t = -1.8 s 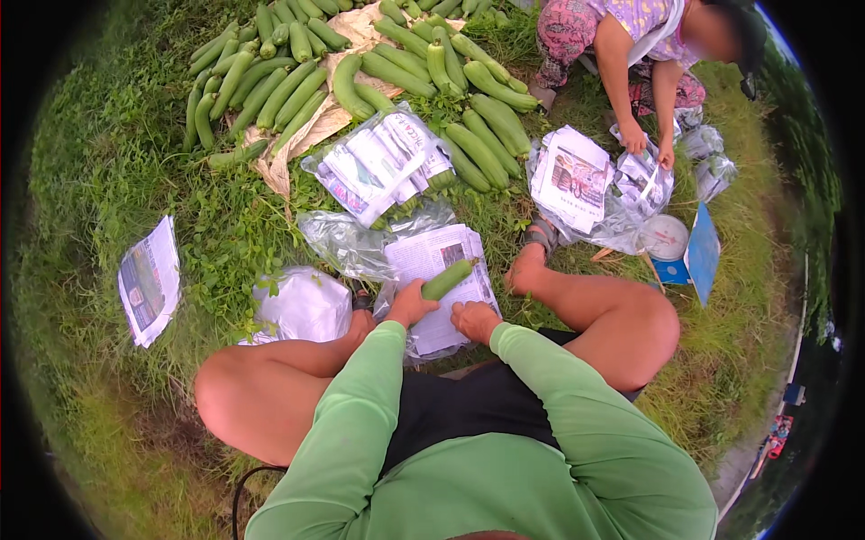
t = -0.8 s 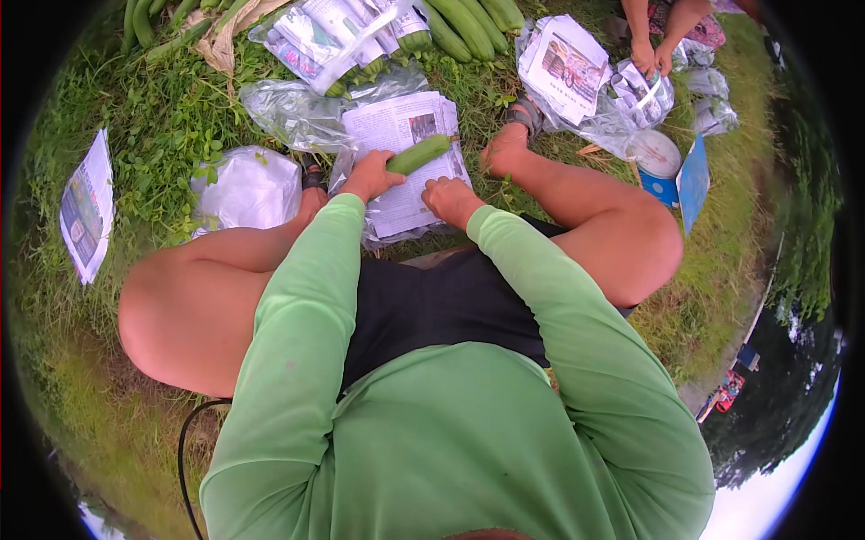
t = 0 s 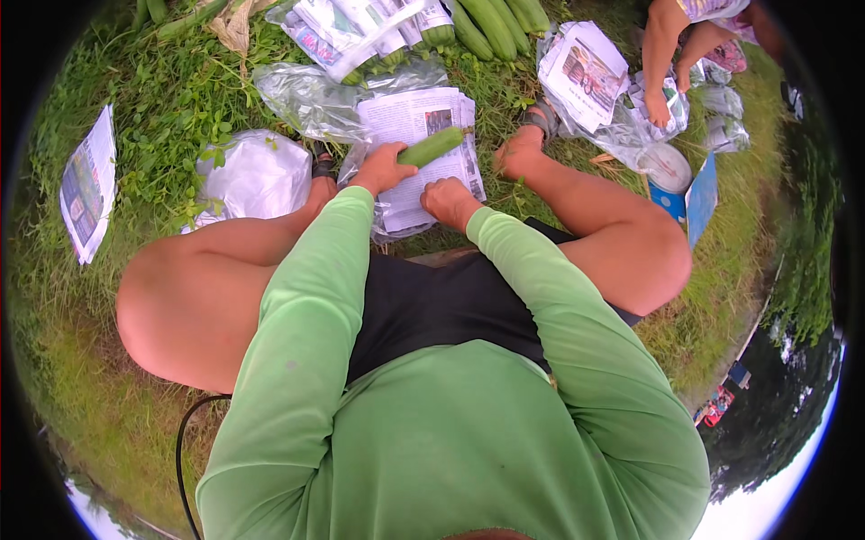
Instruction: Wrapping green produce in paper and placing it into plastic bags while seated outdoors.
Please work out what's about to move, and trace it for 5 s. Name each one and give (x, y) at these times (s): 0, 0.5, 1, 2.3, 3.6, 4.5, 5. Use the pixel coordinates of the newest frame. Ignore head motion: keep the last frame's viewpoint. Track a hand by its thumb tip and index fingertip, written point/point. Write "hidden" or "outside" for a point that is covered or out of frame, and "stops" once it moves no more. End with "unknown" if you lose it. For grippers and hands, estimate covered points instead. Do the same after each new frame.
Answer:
green gourd: (426, 150) (433, 153) (420, 159) (492, 109) (447, 66) (413, 31) hidden
newspaper sheet: (418, 159) (418, 143) (412, 140) (489, 110) (449, 71) (415, 37) hidden
clear plastic bag of wrapped gourds: (358, 27) (358, 27) (358, 27) (358, 27) (358, 27) (365, 6) (372, 1)
left hand: (415, 172)/(406, 150) (419, 169)/(418, 148) (418, 166)/(420, 156) (496, 125)/(510, 66) (442, 40)/(458, 48) (388, 25)/(386, 12) (407, 27)/(401, 16)
right hand: (432, 203)/(434, 201) (439, 183)/(440, 179) (438, 151)/(435, 150) (500, 140)/(498, 122) (482, 130)/(509, 102) (420, 78)/(445, 67) (417, 28)/(424, 15)

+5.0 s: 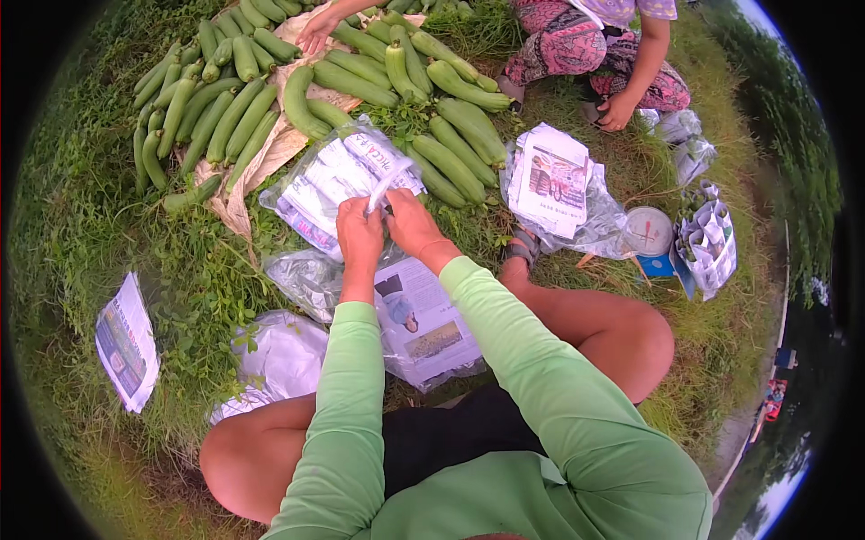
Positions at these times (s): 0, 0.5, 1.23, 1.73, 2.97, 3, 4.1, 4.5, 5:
green gourd: hidden hidden hidden hidden (249, 139) (253, 141) (428, 307) (422, 310) (425, 315)
left hand: (378, 208)/(371, 198) (409, 267)/(390, 253) (414, 304)/(399, 285) (322, 152)/(321, 156) (236, 175)/(250, 175) (248, 182)/(263, 178) (427, 331)/(413, 324) (421, 335)/(408, 327) (424, 339)/(406, 329)
right hand: (387, 209)/(389, 194) (499, 170)/(505, 160) (483, 178)/(487, 181) (487, 191)/(488, 192) (488, 212)/(491, 203) (489, 215)/(495, 202) (457, 348)/(453, 343) (460, 358)/(466, 355) (454, 350)/(450, 344)

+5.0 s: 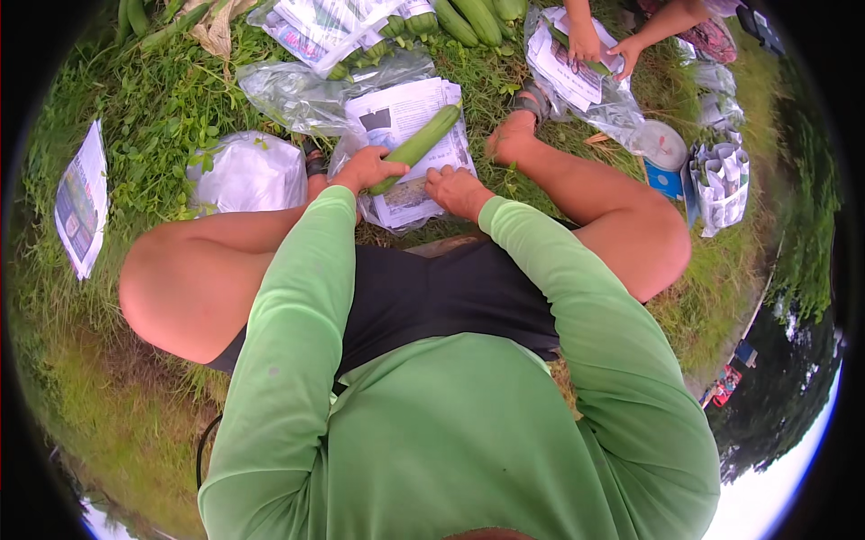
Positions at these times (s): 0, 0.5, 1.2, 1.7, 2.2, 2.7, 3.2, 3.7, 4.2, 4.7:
green gourd: (415, 147) (416, 146) (420, 149) (417, 158) (405, 150) (407, 142) (426, 146) (399, 143) (396, 124) (399, 72)
newspaper sheet: (408, 154) (410, 155) (411, 143) (404, 136) (402, 132) (408, 137) (432, 144) (404, 142) (403, 125) (404, 76)
left hand: (409, 171)/(391, 162) (409, 171)/(392, 160) (408, 175)/(394, 157) (410, 172)/(409, 160) (402, 152)/(393, 152) (411, 169)/(418, 114) (465, 161)/(483, 115) (407, 172)/(410, 167) (404, 130)/(407, 122) (349, 29)/(346, 15)
right hand: (440, 195)/(436, 188) (440, 205)/(442, 203) (458, 184)/(455, 181) (444, 151)/(443, 152) (416, 157)/(415, 153) (419, 157)/(420, 141) (483, 148)/(466, 114) (486, 134)/(468, 102) (461, 147)/(464, 119) (425, 129)/(437, 107)

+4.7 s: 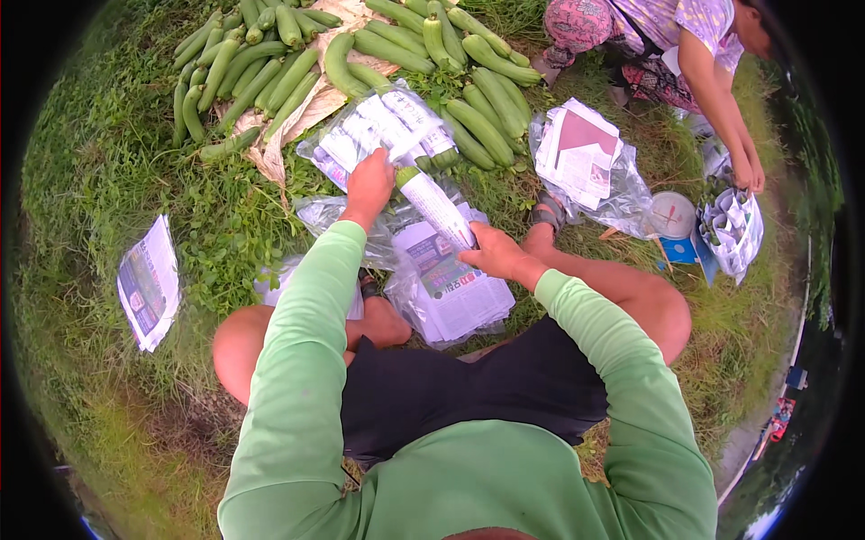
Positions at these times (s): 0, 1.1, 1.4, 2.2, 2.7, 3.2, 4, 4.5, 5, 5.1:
green gourd: (435, 208) (393, 162) hidden hidden hidden hidden hidden hidden hidden hidden
newspaper sheet: (439, 212) (391, 159) hidden hidden hidden hidden hidden hidden hidden hidden
green gourd: hidden hidden hidden (497, 102) (497, 102) (497, 102) (497, 102) (497, 102) (478, 97) (447, 118)
clear plastic bag of wrapped gourds: (378, 139) (388, 136) (383, 138) (384, 142) (386, 151) (397, 188) (333, 171) stops
left hand: (390, 168)/(386, 155) (395, 167)/(389, 160) (390, 169)/(387, 160) (408, 166)/(402, 146) (393, 125)/(391, 115) (393, 118)/(394, 110) (358, 179)/(351, 172) (374, 206)/(359, 173) stops
right hand: (461, 257)/(470, 236) (407, 209)/(418, 186) (406, 198)/(407, 172) (517, 176)/(522, 162) (591, 242)/(593, 222) (581, 195)/(573, 176) (550, 142)/(549, 141) (504, 126)/(522, 115) (482, 128)/(499, 121) (457, 149)/(473, 138)

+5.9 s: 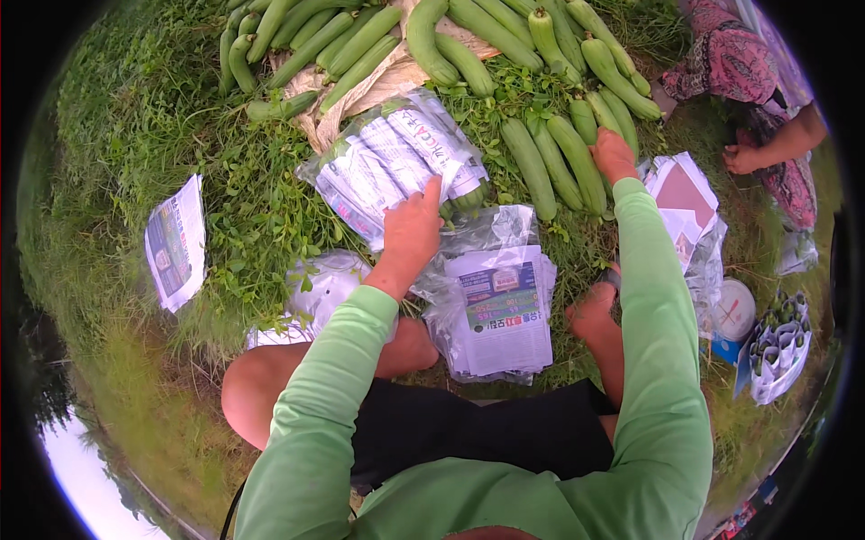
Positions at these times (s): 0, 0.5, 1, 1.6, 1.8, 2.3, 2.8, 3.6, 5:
green gourd: (588, 131) (588, 131) (588, 131) (588, 131) (588, 131) (599, 138) (599, 163) (506, 249) (509, 299)
newspaper sheet: (503, 309) (503, 309) (503, 309) (503, 309) (503, 309) (503, 309) (503, 309) (503, 309) (506, 290)
left hand: (439, 224)/(434, 180) (443, 223)/(438, 179) (450, 220)/(439, 173) (442, 225)/(432, 182) (446, 221)/(439, 179) (446, 219)/(439, 179) (469, 220)/(453, 174) (508, 306)/(497, 271) (494, 320)/(499, 294)
right hand: (590, 148)/(600, 139) (596, 148)/(609, 135) (615, 154)/(626, 132) (621, 169)/(622, 164) (613, 180)/(630, 170) (605, 179)/(626, 173) (600, 220)/(597, 215) (535, 326)/(540, 311) (522, 325)/(524, 323)

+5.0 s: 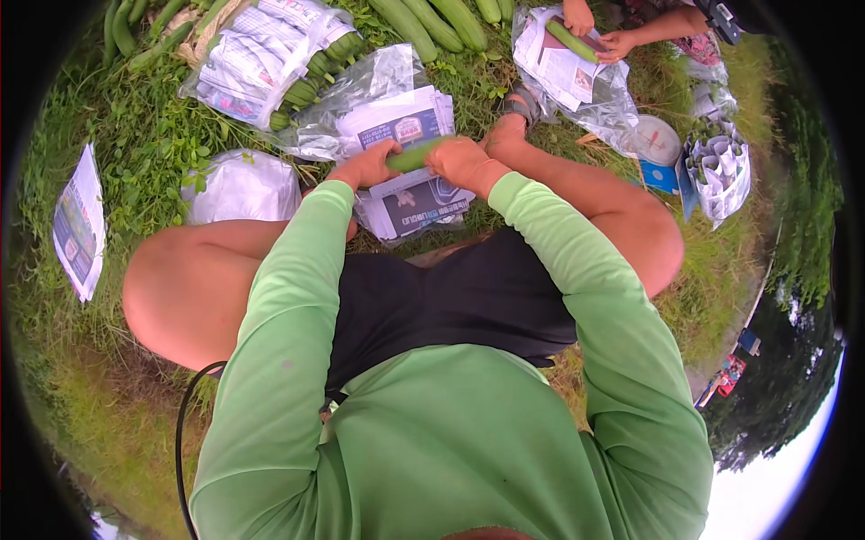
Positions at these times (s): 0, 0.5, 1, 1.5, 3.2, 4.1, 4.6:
green gourd: (412, 158) (407, 155) (404, 151) (453, 144) (317, 118) (266, 59) (246, 58)
newspaper sheet: (404, 138) (402, 140) (402, 136) (444, 143) (326, 120) (264, 59) (245, 57)
clear plastic bag of wrapped gourds: (270, 59) (270, 59) (270, 59) (270, 59) (267, 53) (279, 41) (273, 51)
left hand: (401, 177)/(399, 153) (412, 156)/(397, 166) (392, 156)/(396, 140) (430, 147)/(440, 93) (285, 100)/(266, 98) (285, 91)/(275, 104) (279, 105)/(270, 114)
right hand: (430, 167)/(433, 166) (424, 139)/(422, 142) (412, 167)/(405, 157) (435, 143)/(436, 142) (361, 165)/(367, 145) (285, 110)/(299, 83) (290, 122)/(298, 110)

